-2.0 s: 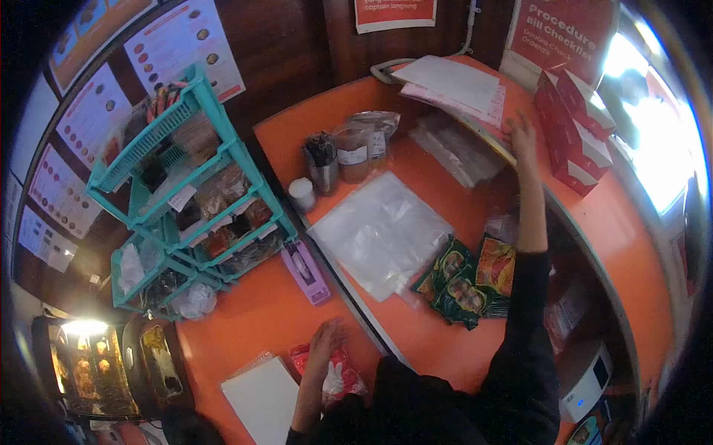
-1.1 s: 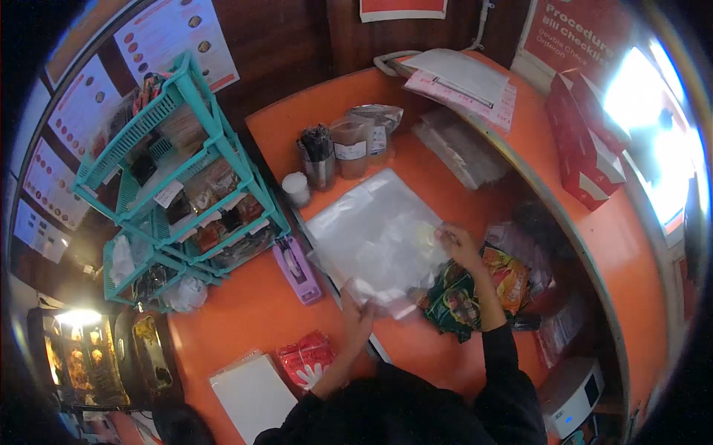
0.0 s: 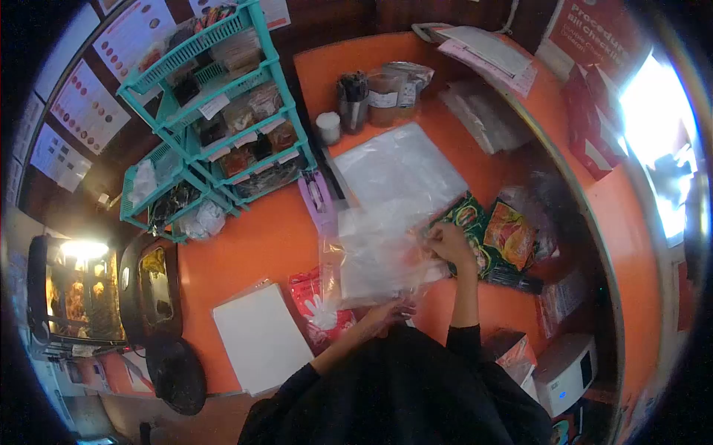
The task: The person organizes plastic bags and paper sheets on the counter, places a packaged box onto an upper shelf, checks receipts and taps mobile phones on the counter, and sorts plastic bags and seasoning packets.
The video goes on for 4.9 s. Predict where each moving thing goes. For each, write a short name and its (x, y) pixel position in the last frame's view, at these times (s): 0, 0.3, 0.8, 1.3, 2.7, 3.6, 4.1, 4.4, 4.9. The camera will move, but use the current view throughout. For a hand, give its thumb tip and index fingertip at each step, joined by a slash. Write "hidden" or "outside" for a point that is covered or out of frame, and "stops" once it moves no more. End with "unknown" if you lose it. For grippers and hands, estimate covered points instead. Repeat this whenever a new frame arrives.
clear plastic wrapper with small label: (373, 256) (370, 259) (366, 260) (264, 255) (241, 257) stops
bunch of thin white plastic bags: (379, 250) (374, 250) (379, 255) (426, 184) (401, 183) stops
thick pack of clear plastic bags: (488, 117) (488, 117) (488, 117) (488, 117) (488, 117) (493, 124) (514, 226) (494, 229) (494, 229)
left hand: (401, 296)/(413, 302) (392, 312)/(398, 324) (333, 250)/(334, 249) (220, 286)/(222, 286) (257, 278)/(256, 277) (329, 220)/(331, 216) (419, 259)/(425, 257) (454, 194)/(459, 193) (439, 165)/(443, 161)
right hand: (426, 243)/(430, 243) (424, 241)/(424, 240) (400, 244)/(399, 227) (435, 186)/(449, 172) (431, 176)/(430, 170) (537, 138)/(536, 134) (567, 236)/(575, 246) (490, 160)/(498, 157) (484, 130)/(495, 123)

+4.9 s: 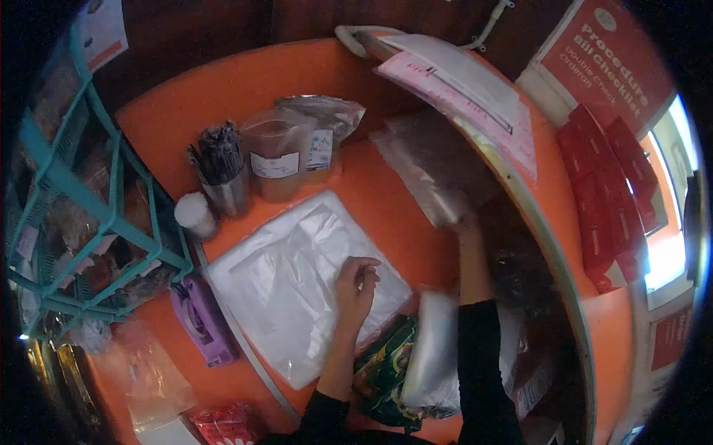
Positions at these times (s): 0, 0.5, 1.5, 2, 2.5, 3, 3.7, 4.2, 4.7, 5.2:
flat pack of clear plastic bags: (429, 172) (432, 169) (511, 284) stops
right hand: (437, 193)/(451, 181) (450, 166)/(462, 155) (432, 186)/(442, 163) (445, 175)/(444, 165) (422, 160)/(431, 152) (426, 177)/(430, 165) (431, 175)/(438, 175) (437, 136)/(447, 125) (434, 210)/(444, 178) (423, 175)/(431, 155)

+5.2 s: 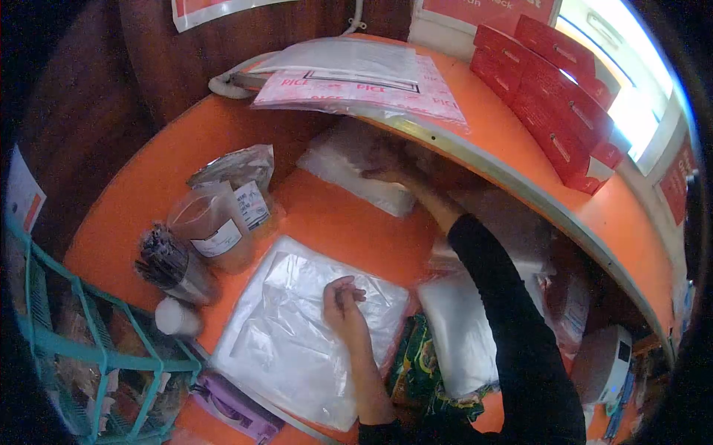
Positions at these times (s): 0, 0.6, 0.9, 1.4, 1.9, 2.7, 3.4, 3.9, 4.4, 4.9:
loose stack of clear plastic bags: (359, 165) (358, 168) (355, 166) (375, 170) stops
bagged food box with receipt: (556, 437) (556, 437) (556, 437) (556, 437) (556, 437) (556, 437) (550, 444) (554, 440) (575, 441) hidden
left hand: (344, 288)/(350, 280) (349, 292)/(357, 284) (353, 295)/(358, 288) (352, 293)/(352, 290) (427, 397)/(424, 388) outside outside outside/(539, 444) (574, 444)/(572, 433) unknown
right hand: (362, 175)/(361, 151) (358, 183)/(357, 160) (351, 159)/(355, 152) (452, 183)/(453, 165) (492, 288)/(498, 258) outside outside outside outside (587, 431)/(586, 426)

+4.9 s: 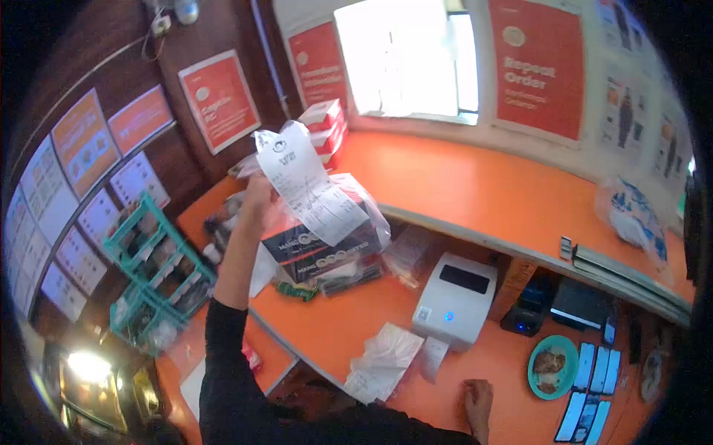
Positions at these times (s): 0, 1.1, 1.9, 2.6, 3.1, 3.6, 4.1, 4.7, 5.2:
bagged food box with receipt: (323, 228) (398, 167) (403, 137) (396, 140) (396, 140) (396, 140) hidden hidden hidden
stack of white paper sheets: (195, 389) (195, 389) (195, 389) (195, 389) (195, 389) (211, 393) (216, 388) (214, 385) (226, 385)
left hand: (283, 168)/(289, 162) (385, 199)/(372, 165) (408, 164)/(374, 145) (387, 231)/(373, 209) (235, 349)/(233, 346) (207, 407)/(189, 411) (210, 404)/(196, 414) (212, 402)/(193, 410) (217, 400)/(216, 402)
right hand: (464, 391)/(462, 382) (461, 396)/(469, 381) (463, 396)/(472, 383) (468, 367)/(466, 364) (314, 389)/(311, 390) (232, 387)/(235, 382) (233, 383)/(237, 374) (227, 379)/(230, 372) (228, 377)/(236, 374)

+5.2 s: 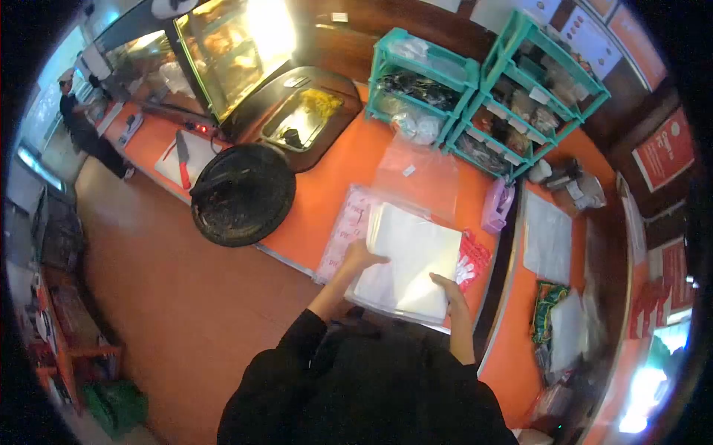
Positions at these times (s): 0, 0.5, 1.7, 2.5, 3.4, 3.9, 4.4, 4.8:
stack of white paper sheets: (408, 263) (435, 275) (496, 368) (492, 370) (487, 373) (522, 357) (585, 283) (604, 243)
left hand: (382, 260)/(371, 250) (397, 287)/(402, 275) (475, 340)/(467, 341) (487, 341)/(481, 331) (492, 346)/(503, 330) (509, 329)/(504, 327) (571, 266)/(567, 270) (607, 250)/(607, 249)
right hand: (430, 278)/(430, 275) (465, 309)/(467, 287) (498, 390)/(524, 400) (524, 364)/(528, 362) (491, 401)/(481, 408) (532, 384)/(526, 385) (602, 320)/(596, 309) (576, 326)/(566, 311)

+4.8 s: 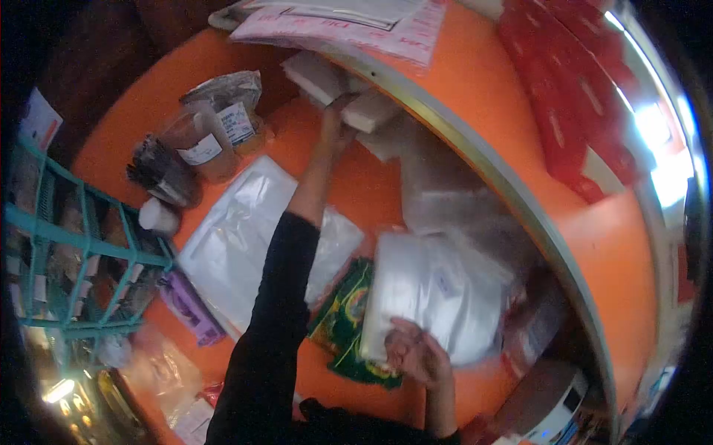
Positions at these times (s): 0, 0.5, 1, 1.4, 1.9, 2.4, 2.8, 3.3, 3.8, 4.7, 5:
flat pack of clear plastic bags: (451, 195) (451, 195) (451, 195) (463, 176) (465, 181) (461, 174) (461, 174) (460, 176) (460, 179) (469, 197) (493, 221)
stack of white paper sheets: (345, 91) (360, 98) (367, 93) (360, 96) (375, 98) (371, 91) (355, 92) (359, 91) (361, 90) (372, 93) (367, 91)
left hand: (356, 98)/(359, 90) (373, 121)/(362, 102) (393, 109)/(353, 115) (375, 114)/(341, 111) (343, 99)/(331, 101) (364, 85)/(355, 96) (359, 102)/(347, 108) (363, 99)/(357, 104) (350, 96)/(355, 103) (383, 120)/(362, 128) (385, 120)/(354, 120)
right hand: (432, 328)/(390, 320) (430, 336)/(396, 327) (406, 219)/(412, 196) (418, 213)/(413, 181) (460, 231)/(447, 214) (405, 121)/(415, 112) (408, 111)/(418, 105) (405, 116)/(415, 109) (416, 124)/(425, 117) (441, 143)/(448, 137) (458, 178)/(466, 170)

